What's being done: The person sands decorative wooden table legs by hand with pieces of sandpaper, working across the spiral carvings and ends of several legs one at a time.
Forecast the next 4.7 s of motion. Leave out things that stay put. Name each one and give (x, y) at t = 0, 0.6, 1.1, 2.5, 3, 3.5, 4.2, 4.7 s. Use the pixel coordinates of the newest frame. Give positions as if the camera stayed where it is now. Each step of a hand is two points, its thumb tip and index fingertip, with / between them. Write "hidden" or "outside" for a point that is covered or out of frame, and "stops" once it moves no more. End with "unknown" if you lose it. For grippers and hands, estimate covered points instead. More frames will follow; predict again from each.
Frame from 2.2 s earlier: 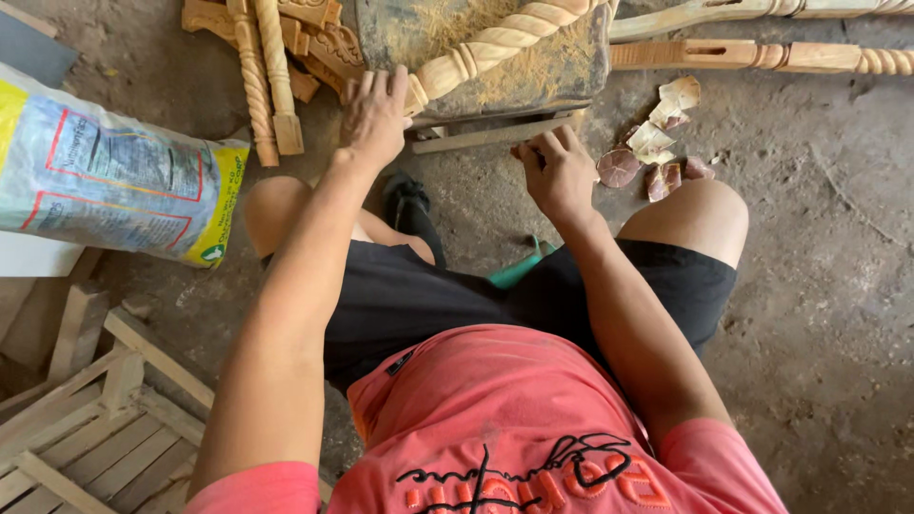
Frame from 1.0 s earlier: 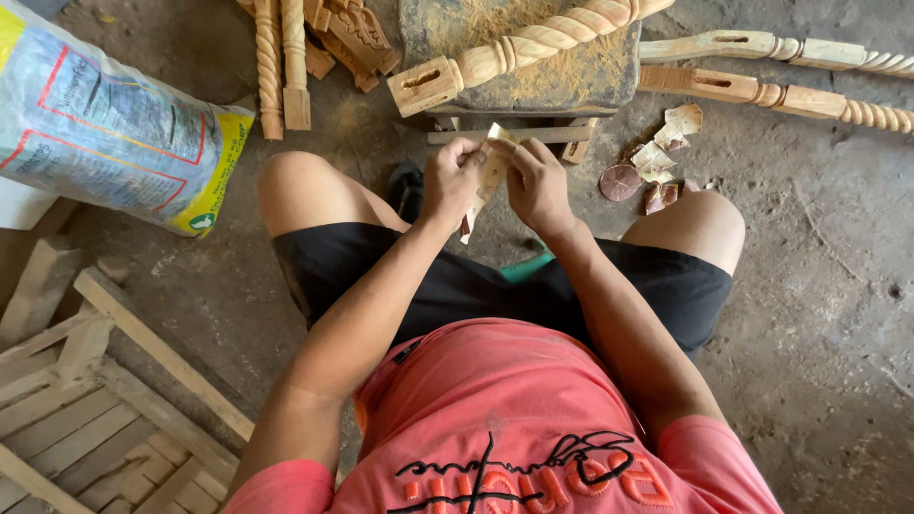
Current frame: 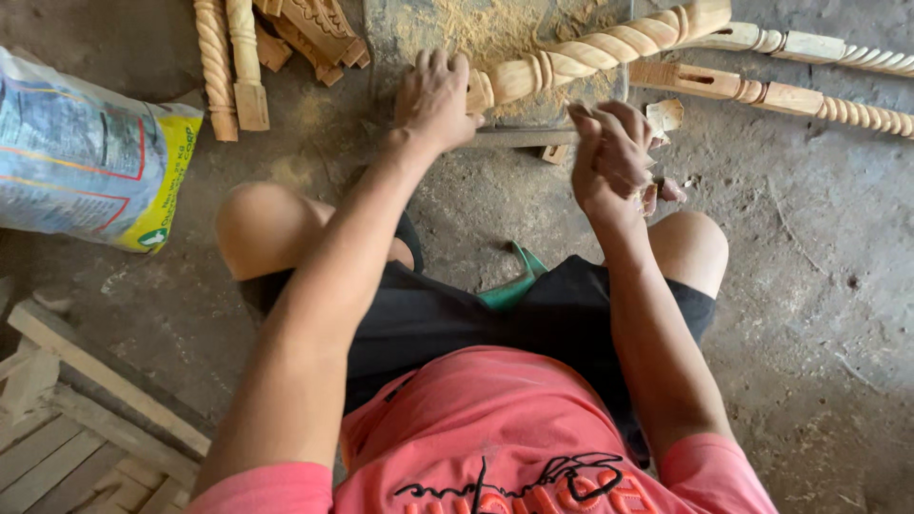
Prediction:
thick spiral-carved wooden table leg: (568, 61) (591, 65) (595, 75) (583, 61) (574, 61) (582, 61) (570, 83) (580, 70)
reddish-brown piece of sandpaper: (617, 150) (553, 54) hidden (510, 84) (563, 70) (567, 62) (571, 52) (616, 37)
left hand: (481, 125)/(461, 68) (503, 116)/(472, 78) (506, 121)/(475, 75) (477, 89)/(475, 67) (476, 110)/(469, 69) (488, 123)/(470, 77) (472, 114)/(472, 74) (472, 120)/(459, 54)
right hand: (593, 122)/(585, 112) (543, 53)/(540, 50) (519, 94)/(518, 67) (498, 100)/(499, 70) (566, 54)/(552, 50) (565, 25)/(553, 25) (548, 46)/(560, 56) (676, 214)/(656, 204)

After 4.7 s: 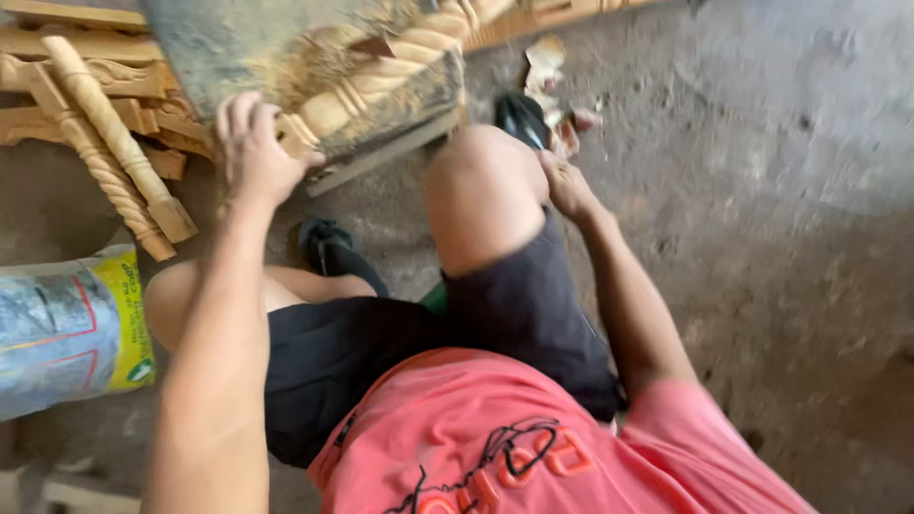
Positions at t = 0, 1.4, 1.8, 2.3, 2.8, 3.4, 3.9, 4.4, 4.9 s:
thick spiral-carved wooden table leg: (388, 71) (373, 77) (373, 77) (373, 77) (373, 77) (381, 90) (313, 112) stops
reddish-brown piece of sandpaper: (368, 47) (368, 47) (368, 47) (350, 46) (360, 30) (475, 78) (451, 61) (399, 70) (422, 89)
left hand: (324, 158)/(275, 111) (312, 168)/(253, 97) (353, 180)/(310, 136) (334, 81)/(302, 27) (345, 65)/(352, 73) (404, 132)/(351, 74) (344, 123)/(298, 76) (396, 119)/(401, 112) (436, 139)/(434, 136)
right hand: (547, 151)/(533, 150) (510, 186)/(512, 173) (438, 79)/(471, 67) (415, 164)/(416, 132) (379, 130)/(397, 64) (435, 76)/(422, 80) (437, 104)/(428, 104) (430, 94)/(443, 71) (436, 64)/(434, 63)

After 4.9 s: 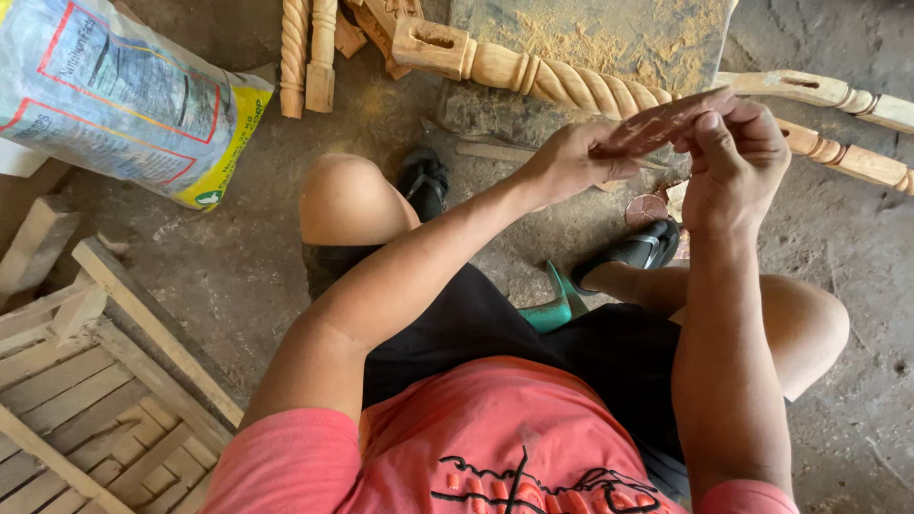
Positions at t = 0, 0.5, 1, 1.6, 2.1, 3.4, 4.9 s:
thick spiral-carved wooden table leg: (557, 81) (557, 81) (557, 81) (557, 81) (545, 68) (526, 61) (531, 57)
reddish-brown piece of sandpaper: (664, 123) (653, 125) (640, 136) (631, 135) (683, 117) (611, 82) (624, 85)
left hand: (630, 170)/(625, 165) (635, 147)/(627, 153) (634, 142)/(624, 135) (627, 146)/(591, 131) (556, 112)/(543, 32) (537, 49)/(532, 50) (573, 105)/(533, 43)
right hand: (712, 115)/(712, 113) (663, 126)/(688, 86) (675, 114)/(671, 137) (638, 139)/(646, 146) (661, 125)/(693, 107) (602, 78)/(612, 88) (610, 85)/(619, 79)

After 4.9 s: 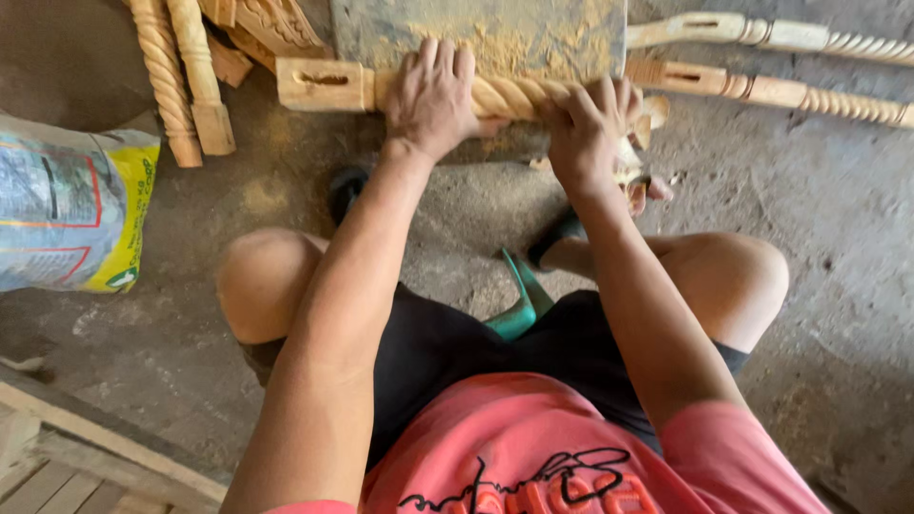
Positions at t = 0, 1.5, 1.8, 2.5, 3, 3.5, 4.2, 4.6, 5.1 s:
thick spiral-carved wooden table leg: (464, 94) (466, 106) (468, 101) (462, 113) (457, 106) (459, 105) (452, 99) (454, 104) (451, 107)
reddish-brown piece of sandpaper: (560, 106) (570, 116) (581, 109) (573, 113) (566, 131) (561, 109) (538, 75) (573, 91) (585, 97)
left hand: (509, 123)/(457, 65) (504, 135)/(457, 69) (510, 122)/(447, 86) (515, 135)/(463, 52) (496, 126)/(460, 82) (501, 123)/(457, 85) (498, 118)/(465, 71) (504, 128)/(462, 76) (509, 129)/(460, 79)
right hand: (546, 107)/(555, 101) (565, 109)/(577, 121) (580, 109)/(588, 111) (577, 105)/(583, 122) (568, 128)/(578, 142) (557, 101)/(575, 103) (542, 77)/(552, 88) (573, 75)/(586, 91) (609, 61)/(606, 68)

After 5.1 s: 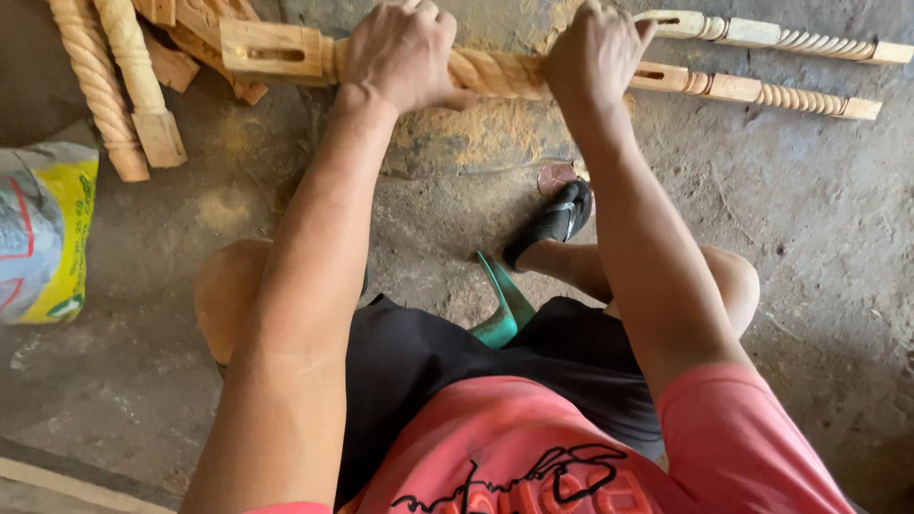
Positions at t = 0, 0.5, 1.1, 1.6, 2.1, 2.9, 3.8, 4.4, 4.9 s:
thick spiral-carved wooden table leg: (426, 67) (433, 61) (429, 57) (430, 58) (437, 66) (441, 77) (438, 80) (435, 85) (425, 80)
reddish-brown piece of sandpaper: (561, 58) (573, 64) (578, 91) (571, 26) (573, 91) (564, 62) (570, 102) hidden hidden
left hand: (485, 94)/(431, 42) (464, 75)/(435, 41) (466, 82)/(432, 39) (477, 77)/(441, 32) (474, 92)/(436, 39) (485, 109)/(437, 59) (494, 109)/(437, 62) (494, 111)/(436, 65) (484, 113)/(434, 54)
right hand: (581, 24)/(578, 31) (581, 50)/(584, 64) (574, 72)/(588, 78) (579, 16)/(580, 34) (569, 80)/(580, 95) (574, 44)/(578, 58) (575, 79)/(583, 88) (597, 62)/(600, 77) (571, 117)/(572, 129)

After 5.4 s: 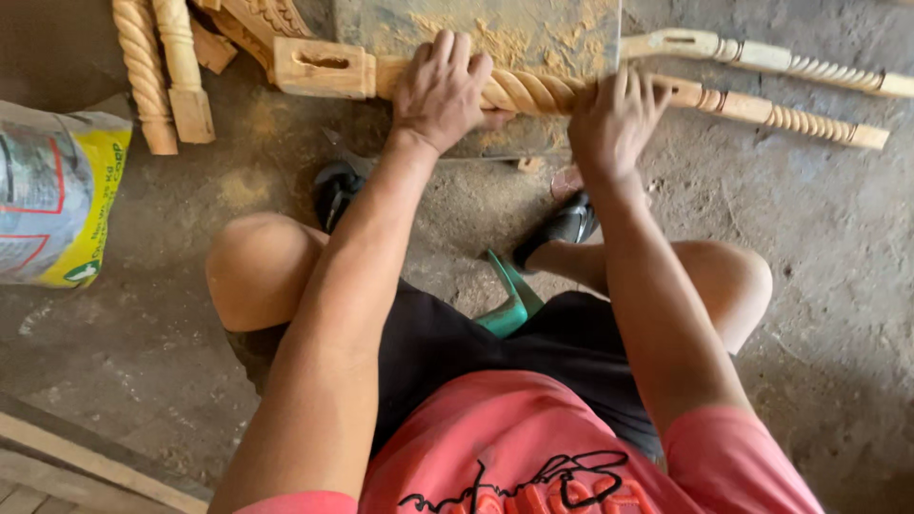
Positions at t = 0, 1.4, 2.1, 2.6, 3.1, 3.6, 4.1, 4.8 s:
thick spiral-carved wooden table leg: (464, 86) (470, 79) (470, 79) (470, 79) (470, 79) (470, 79) (423, 71) (421, 88)
reddish-brown piece of sandpaper: hidden (630, 180) (518, 216) (521, 218) (515, 226) (581, 181) (630, 156) (638, 189)
left hand: (515, 117)/(466, 60) (504, 139)/(482, 88) (505, 219)/(506, 207) (522, 225)/(517, 216) (509, 206)/(515, 194) (517, 122)/(494, 91) (486, 105)/(462, 36) (473, 123)/(463, 49)
right hand: (604, 75)/(601, 92) (631, 169)/(644, 178) (531, 225)/(550, 191) (531, 199)/(538, 192) (536, 225)/(528, 163) (546, 183)/(544, 178) (603, 111)/(600, 95) (617, 149)/(640, 117)

